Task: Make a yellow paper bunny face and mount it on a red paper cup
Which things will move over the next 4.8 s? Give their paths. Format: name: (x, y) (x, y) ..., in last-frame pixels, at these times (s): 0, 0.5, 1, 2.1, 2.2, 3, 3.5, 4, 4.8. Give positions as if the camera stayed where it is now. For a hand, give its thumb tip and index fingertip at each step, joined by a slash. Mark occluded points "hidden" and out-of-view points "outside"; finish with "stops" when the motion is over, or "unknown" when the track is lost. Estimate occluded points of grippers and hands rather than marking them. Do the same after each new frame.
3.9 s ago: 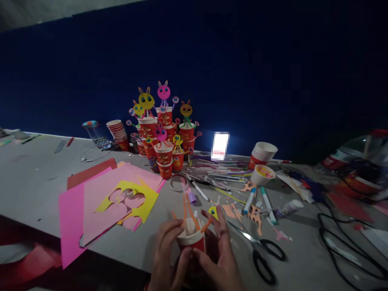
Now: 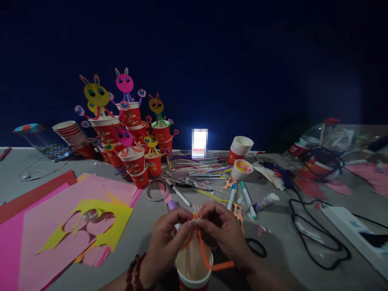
red paper cup with orange straws: (195, 271) (194, 271) (185, 266) (187, 276) (186, 276) (185, 273) (182, 246) (154, 225) (155, 225)
left hand: (192, 221)/(195, 225) (194, 220)/(194, 222) (187, 212)/(185, 213) (191, 219)/(187, 224) (192, 219)/(188, 225) (190, 226)/(194, 215) (191, 227)/(196, 222) (184, 223)/(196, 214) (193, 221)/(200, 214)
right hand: (198, 220)/(203, 219) (199, 218)/(202, 221) outside/(314, 217) (193, 221)/(201, 229) (193, 222)/(201, 228) (199, 220)/(202, 225) (201, 220)/(199, 221) (201, 219)/(197, 224) (203, 212)/(202, 220)

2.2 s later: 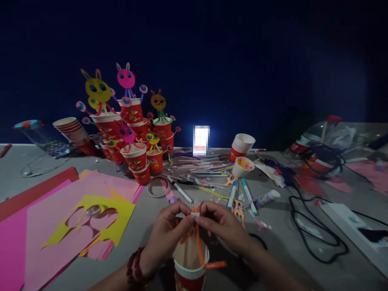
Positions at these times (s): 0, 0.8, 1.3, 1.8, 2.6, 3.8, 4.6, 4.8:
red paper cup with orange straws: (191, 268) (189, 266) (186, 240) (158, 219) (159, 220) (160, 220) (182, 269) (181, 262)
left hand: (195, 214)/(191, 220) (194, 221)/(198, 210) (195, 222)/(199, 217) (188, 218)/(200, 209) (196, 216)/(203, 210) (194, 215)/(203, 208) (197, 222)/(195, 220) (190, 215)/(188, 214)
right hand: (197, 216)/(205, 223) (203, 215)/(206, 220) (205, 215)/(203, 216) (205, 214)/(200, 219) (206, 208)/(205, 216) (208, 210)/(205, 216) (214, 204)/(211, 208) (208, 209)/(204, 214)

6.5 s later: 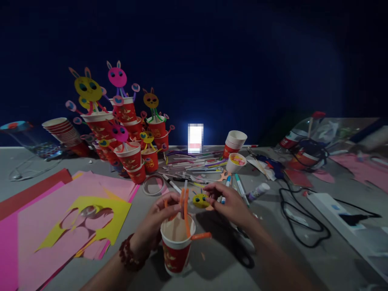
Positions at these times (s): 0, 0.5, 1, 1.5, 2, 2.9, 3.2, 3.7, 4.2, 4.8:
red paper cup with orange straws: (177, 246) (186, 252) (186, 255) (184, 259) (183, 260) (184, 261) (185, 261) (185, 262) (184, 259) (186, 263)
yellow paper bunny face: (201, 200) (210, 196) (200, 196) (193, 200) (195, 202) (192, 202) (199, 196) (193, 202) (196, 198) (192, 201)
left hand: (181, 206)/(180, 204) (190, 209)/(190, 203) (194, 212)/(194, 206) (194, 212)/(194, 209) (195, 212)/(195, 210) (193, 209)/(192, 212) (195, 211)/(192, 211) (193, 210)/(193, 210) (191, 210)/(193, 209) (194, 209)/(195, 210)
right hand: (209, 197)/(203, 190) (215, 197)/(215, 191) (203, 195)/(206, 193) (197, 198)/(203, 197) (198, 198)/(205, 199) (194, 202)/(202, 202) (201, 197)/(207, 198) (195, 201)/(203, 204) (197, 199)/(207, 199) (195, 200)/(203, 204)

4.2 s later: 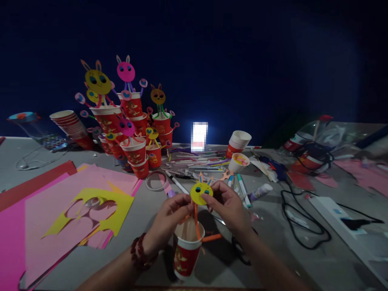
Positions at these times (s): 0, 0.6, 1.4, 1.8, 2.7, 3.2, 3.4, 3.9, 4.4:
red paper cup with orange straws: (187, 251) (190, 255) (190, 256) (194, 250) (208, 207) (204, 202) (205, 206) (203, 202) (205, 206)
yellow paper bunny face: (201, 193) (198, 196) (197, 197) (202, 200) (215, 167) (212, 166) (212, 167) (212, 167) (210, 164)
left hand: (195, 205)/(197, 204) (199, 204)/(199, 205) (198, 206)/(201, 206) (201, 208)/(202, 212) (213, 174)/(211, 184) (210, 173)/(209, 181) (212, 174)/(212, 177) (211, 173)/(208, 181) (212, 172)/(214, 166)
right hand: (202, 195)/(211, 196) (199, 196)/(207, 201) (196, 201)/(201, 197) (197, 203)/(199, 200) (208, 170)/(210, 167) (205, 165)/(205, 165) (206, 168)/(205, 165) (207, 167)/(208, 166) (205, 167)/(204, 163)

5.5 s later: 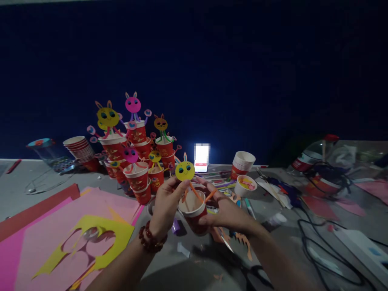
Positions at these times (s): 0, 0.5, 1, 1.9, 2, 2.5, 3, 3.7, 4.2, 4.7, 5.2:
red paper cup with orange straws: (195, 213) (199, 202) (183, 206) (151, 258) (150, 257) (144, 257) (139, 258) stops
yellow paper bunny face: (185, 171) (198, 156) (185, 156) (164, 208) (163, 208) (159, 209) (154, 208) stops
left hand: (189, 180)/(190, 180) (188, 183)/(191, 169) (179, 192)/(178, 172) (149, 235)/(144, 219) (148, 234)/(144, 220) (141, 248)/(134, 225) outside outside outside outside outside
right hand: (201, 220)/(195, 179) (205, 205)/(197, 175) (226, 183)/(223, 164) outside/(241, 277) outside/(240, 278) outside/(242, 274) (252, 282)/(238, 262) (200, 207)/(198, 197) (194, 200)/(192, 188) (207, 218)/(202, 207) (219, 231)/(214, 222)

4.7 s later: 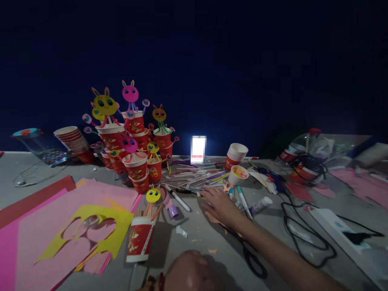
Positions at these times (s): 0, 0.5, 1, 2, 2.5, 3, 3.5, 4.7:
purple glue stick cap: (173, 211) (173, 211) (173, 211) (173, 211) (184, 202) (184, 202) (279, 196) (269, 199)
peach paper scrap: (212, 217) (212, 216) (214, 216) (204, 237) hidden hidden hidden hidden
left hand: outside outside outside (203, 238)/(202, 243) (216, 261)/(215, 262) (212, 261)/(214, 267) (212, 260)/(213, 267) (215, 258)/(217, 261)
right hand: (204, 203)/(199, 194) (215, 214)/(210, 206) (209, 209)/(208, 210) (198, 218)/(197, 214) (185, 206)/(176, 203) (186, 206)/(181, 201) (284, 198)/(282, 191) (267, 207)/(267, 192)

